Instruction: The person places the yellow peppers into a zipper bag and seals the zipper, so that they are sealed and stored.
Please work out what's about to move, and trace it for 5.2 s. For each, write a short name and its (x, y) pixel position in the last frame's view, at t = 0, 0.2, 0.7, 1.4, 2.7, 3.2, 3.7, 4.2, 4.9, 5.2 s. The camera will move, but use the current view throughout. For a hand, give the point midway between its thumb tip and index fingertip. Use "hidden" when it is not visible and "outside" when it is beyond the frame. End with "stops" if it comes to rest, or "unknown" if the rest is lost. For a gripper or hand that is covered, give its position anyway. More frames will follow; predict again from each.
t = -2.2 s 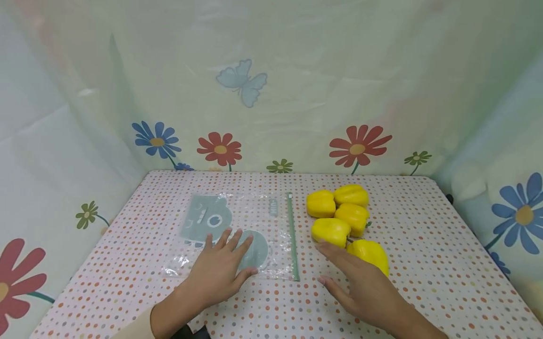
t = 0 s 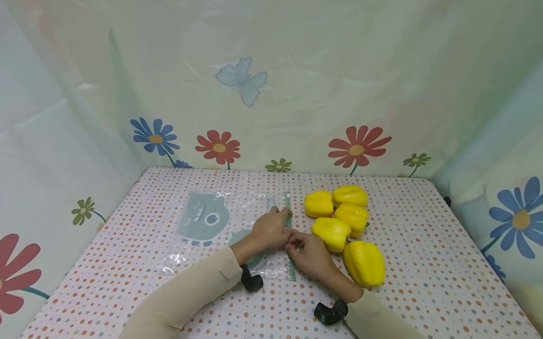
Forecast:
clear zipper bag with green print: (231, 233) (231, 233) (232, 233) (231, 233) (231, 233) (230, 232) (236, 219) (230, 237) stops
left hand: (304, 223) (305, 223) (303, 219) (303, 217) (297, 224) (293, 219) (306, 221) (280, 213) (281, 215) (276, 215)

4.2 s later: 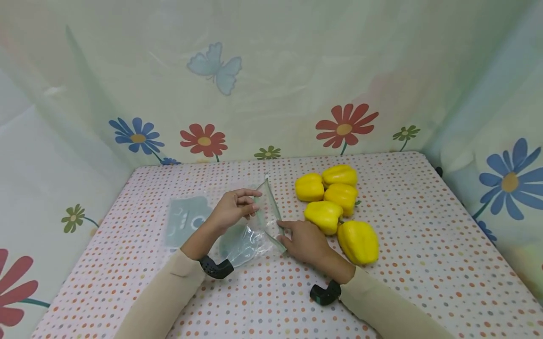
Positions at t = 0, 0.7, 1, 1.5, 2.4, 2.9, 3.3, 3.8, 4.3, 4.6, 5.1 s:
left hand: (271, 200) (271, 203) (266, 202) (267, 203) (266, 207) (266, 207) (266, 207) (266, 207) (269, 210) (270, 211) (265, 211)

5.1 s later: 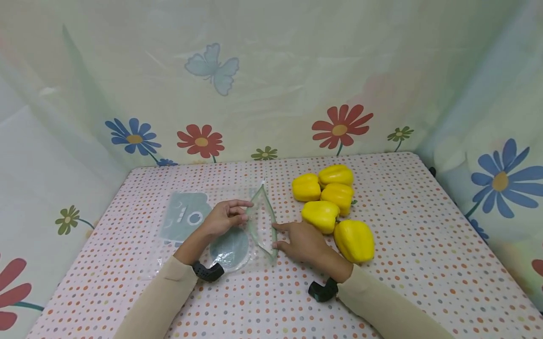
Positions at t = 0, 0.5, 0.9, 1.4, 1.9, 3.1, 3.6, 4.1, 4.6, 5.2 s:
right hand: (284, 235) (284, 234) (290, 238) (356, 225) (354, 222) (341, 214) stops

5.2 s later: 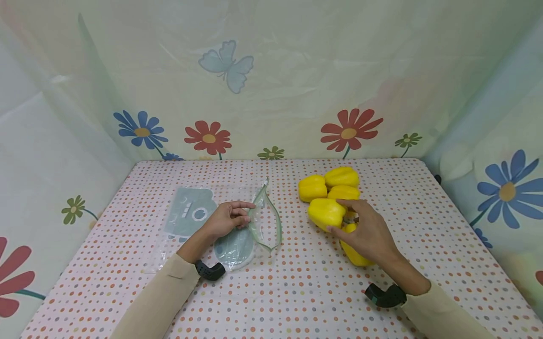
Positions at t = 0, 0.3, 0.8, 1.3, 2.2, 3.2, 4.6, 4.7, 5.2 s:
yellow bell pepper: (327, 214) (327, 212) (326, 211) (328, 211) (318, 212) (290, 223) (274, 227) (273, 226) (270, 225)
right hand: (347, 215) (346, 214) (346, 214) (344, 213) (337, 215) (311, 221) (295, 222) (294, 221) (290, 221)

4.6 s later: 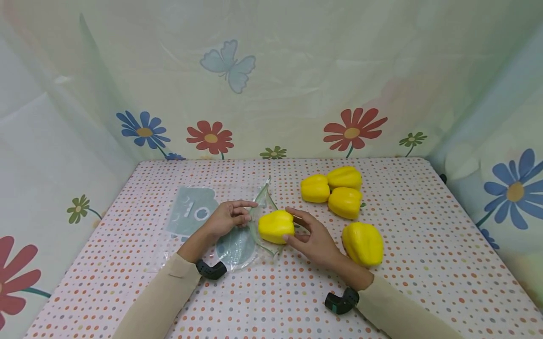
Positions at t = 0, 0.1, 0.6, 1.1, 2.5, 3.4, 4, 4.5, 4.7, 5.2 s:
yellow bell pepper: (276, 227) (275, 226) (271, 225) (269, 224) (265, 225) (261, 222) (256, 225) (253, 224) stops
left hand: (266, 212) (266, 211) (265, 208) (265, 208) (264, 210) (258, 205) stops
right hand: (297, 222) (296, 221) (292, 221) (290, 221) (283, 219) (281, 219) (279, 220) (276, 220) stops

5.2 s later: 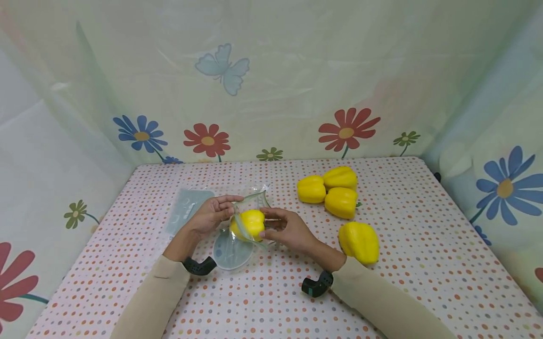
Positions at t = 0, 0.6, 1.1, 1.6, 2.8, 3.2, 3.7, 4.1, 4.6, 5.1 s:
right hand: (271, 221) (267, 222) (267, 222) (290, 226) (375, 234) (383, 232) (387, 233) (384, 238) stops

